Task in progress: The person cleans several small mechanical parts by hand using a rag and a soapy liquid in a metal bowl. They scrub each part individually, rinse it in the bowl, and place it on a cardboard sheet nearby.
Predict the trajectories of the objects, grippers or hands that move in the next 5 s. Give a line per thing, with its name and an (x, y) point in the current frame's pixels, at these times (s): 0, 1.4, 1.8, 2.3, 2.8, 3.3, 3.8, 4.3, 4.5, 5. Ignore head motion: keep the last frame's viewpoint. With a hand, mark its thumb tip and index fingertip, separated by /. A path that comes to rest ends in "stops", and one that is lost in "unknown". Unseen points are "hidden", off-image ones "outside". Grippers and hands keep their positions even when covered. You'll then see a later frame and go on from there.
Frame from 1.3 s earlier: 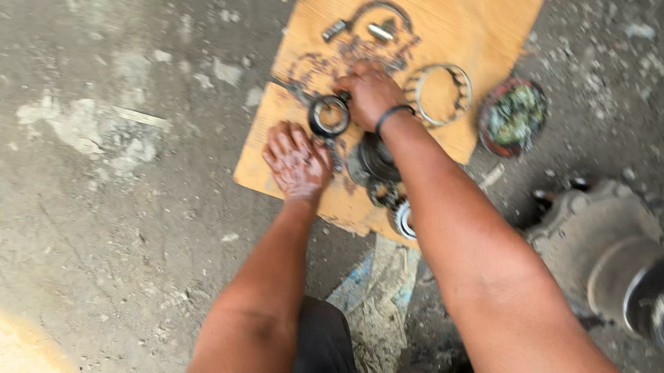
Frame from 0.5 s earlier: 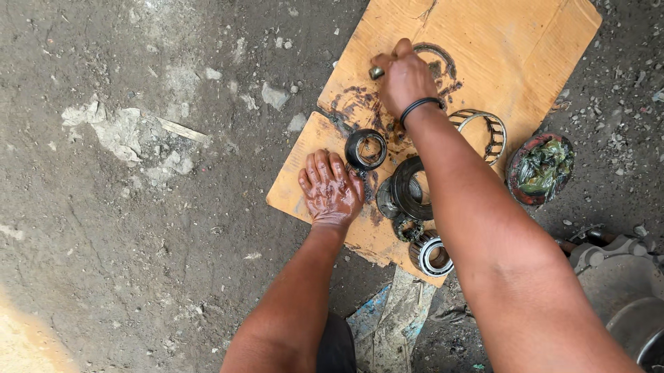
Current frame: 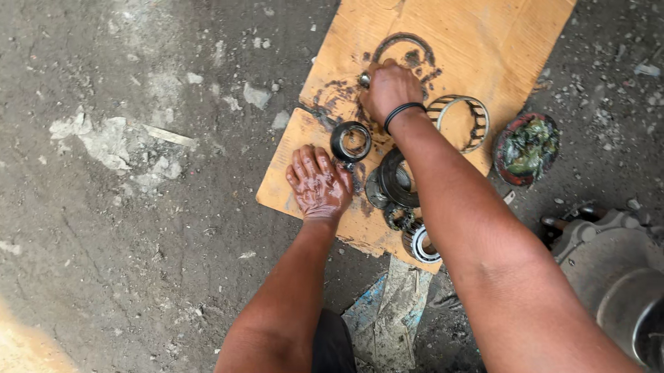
steel bearing race ring: hidden (479, 359) (479, 359) (479, 359) (479, 359) (479, 359) (479, 359) (477, 362) (477, 355) (464, 343)
wet maroon rag: hidden outside outside outside (466, 372) (507, 344) outside outside outside (470, 369)
right hand: (366, 95)/(376, 73) outside outside outside (493, 370)/(482, 367) outside/(508, 372) outside outside outside outside

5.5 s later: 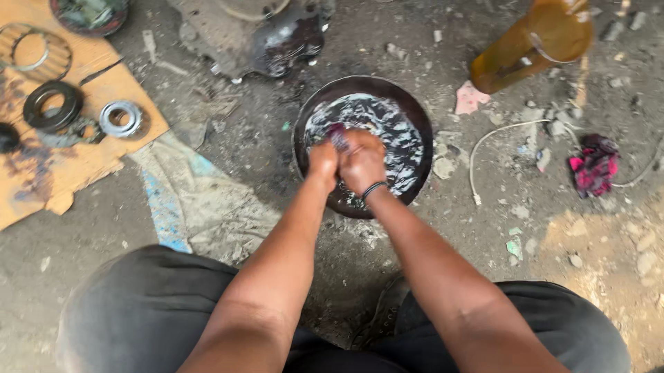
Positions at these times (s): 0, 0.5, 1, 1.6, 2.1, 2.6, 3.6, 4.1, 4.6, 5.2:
steel bearing race ring: (338, 153) (352, 152) (368, 150) (342, 176) (346, 169) (356, 146) (349, 188) (342, 184) (385, 171) (375, 154)
wet maroon rag: (337, 134) (350, 163) (361, 187) (368, 198) (374, 165) (369, 130) (389, 168) (353, 162) (371, 149) (371, 168)
left hand: (333, 139)/(341, 146) (342, 127)/(355, 143) (345, 123)/(355, 135) (332, 153)/(337, 160) (333, 154)/(336, 154) (342, 140)/(350, 140) (357, 179)/(347, 172) (346, 168)/(346, 167) (378, 178)/(383, 168) (367, 147)/(373, 141)
right hand: (347, 154)/(348, 143) (356, 144)/(349, 136) (369, 152)/(355, 161) (366, 191)/(368, 177) (370, 166)/(370, 162) (380, 139)/(384, 137) (384, 180)/(391, 168) (359, 154)/(361, 156) (382, 146)/(375, 150) (388, 132)/(376, 137)

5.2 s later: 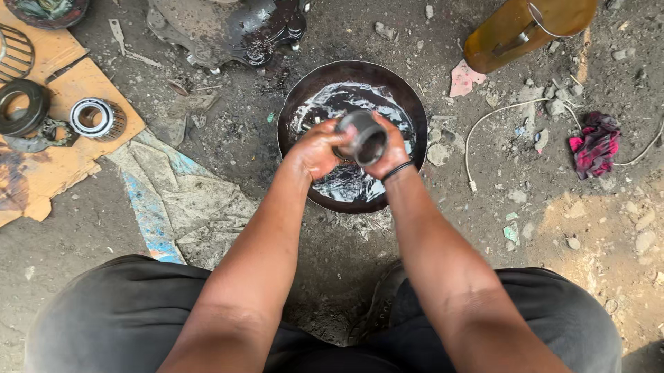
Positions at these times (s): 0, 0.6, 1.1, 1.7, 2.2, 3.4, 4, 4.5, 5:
steel bearing race ring: (361, 138) (349, 151) (327, 150) (322, 148) (334, 150) (328, 143) (352, 146) (344, 154) (337, 142)
wet maroon rag: (358, 154) (359, 171) (384, 147) (352, 184) (338, 132) (339, 136) (359, 175) (355, 174) (352, 174)
left hand: (352, 133)/(359, 125) (357, 153)/(345, 153) (309, 131)/(323, 137) (305, 129)/(319, 133) (329, 129)/(346, 131) (315, 121)/(324, 129) (345, 127)/(352, 128) (345, 124)/(349, 132) (330, 121)/(331, 125)
right hand: (374, 115)/(362, 120) (368, 137)/(360, 140) (371, 173)/(379, 155) (357, 167)/(352, 161) (346, 121)/(347, 120) (343, 148)/(340, 124) (356, 148)/(353, 151) (356, 145)/(363, 139) (346, 154)/(344, 161)

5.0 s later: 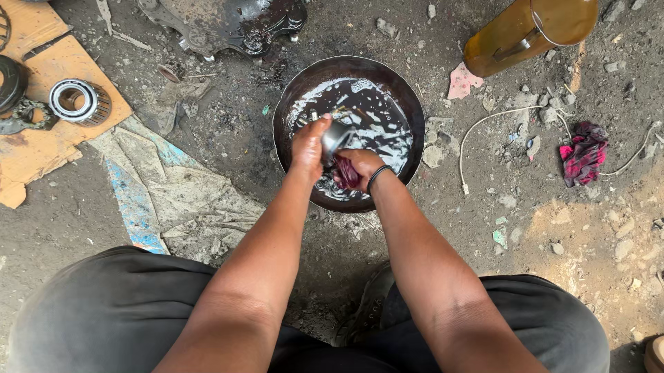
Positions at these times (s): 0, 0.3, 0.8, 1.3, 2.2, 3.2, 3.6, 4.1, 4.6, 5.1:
steel bearing race ring: (334, 140) (328, 141) (325, 145) (325, 146) (335, 139) (381, 133) (355, 116) (340, 133) (336, 140) (358, 138)
wet maroon rag: (347, 172) (362, 161) (352, 187) (340, 169) (334, 146) (371, 148) (374, 127) (375, 157) (362, 173) (358, 138)
left hand: (328, 118)/(328, 122) (309, 114)/(318, 120) (309, 118)/(317, 127) (309, 119)/(317, 129) (323, 113)/(330, 123) (377, 99)/(380, 112) (339, 89)/(349, 96) (317, 109)/(332, 121) (316, 116)/(329, 128) (343, 108)/(354, 119)
right hand: (341, 151)/(339, 159) (364, 171)/(369, 157) (361, 181)/(365, 163) (352, 178)/(357, 163) (336, 168)/(339, 147) (359, 168)/(354, 148) (377, 131)/(372, 119) (372, 181)/(369, 159) (371, 182)/(365, 174) (352, 178)/(351, 140)

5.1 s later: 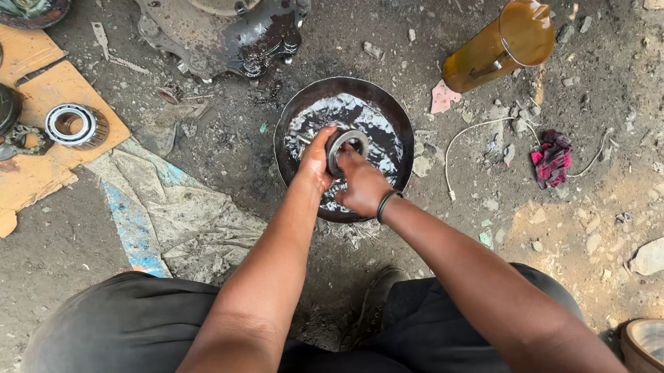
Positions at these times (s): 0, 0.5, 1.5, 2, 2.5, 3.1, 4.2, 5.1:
steel bearing race ring: (347, 151) (367, 141) (336, 164) (327, 157) (326, 162) (336, 145) hidden (325, 149)
wet maroon rag: (348, 151) (375, 153) (370, 171) (353, 184) (331, 139) (358, 163) hidden (333, 132)
left hand: (331, 124)/(342, 133) (356, 118)/(362, 121) (337, 150)/(333, 154) (315, 136)/(323, 141) (321, 138)/(328, 140) (316, 125)/(329, 129) (315, 133)/(328, 145) (315, 124)/(323, 130)
right hand: (344, 189)/(341, 153) (376, 131)/(374, 133) (363, 188)/(363, 173) (357, 195)/(352, 191) (334, 157)/(332, 147) (362, 167)/(360, 161) (327, 163)/(325, 148) (348, 141)/(335, 112)

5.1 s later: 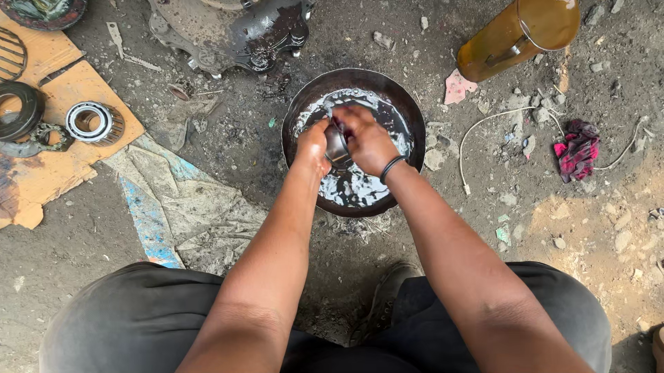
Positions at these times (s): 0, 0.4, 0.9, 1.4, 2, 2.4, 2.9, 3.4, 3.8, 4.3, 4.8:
steel bearing race ring: (336, 144) (356, 141) (346, 149) (350, 140) (337, 170) (336, 160) (331, 146) (363, 167) (356, 131) (351, 139) (339, 155)
wet maroon rag: (343, 126) (347, 138) (350, 152) (353, 163) (359, 180) (367, 185) (355, 160) (363, 156) (369, 153) (371, 140) (369, 171)
left hand: (326, 118)/(334, 124) (353, 119)/(351, 129) (352, 115)/(346, 135) (347, 116)/(331, 140) (324, 147)/(328, 152) (321, 138)/(329, 144) (314, 121)/(328, 126) (363, 124)/(356, 154) (336, 103)/(345, 114) (341, 122)/(342, 124) (315, 131)/(336, 136)
right hand: (359, 136)/(345, 106) (368, 136)/(364, 134) (368, 144)/(367, 133) (353, 147)/(349, 165) (365, 187)/(364, 172) (368, 181)/(367, 173) (356, 161)/(353, 160) (364, 133)/(360, 134) (379, 112)/(363, 117) (374, 111)/(362, 119) (358, 187)/(364, 172)

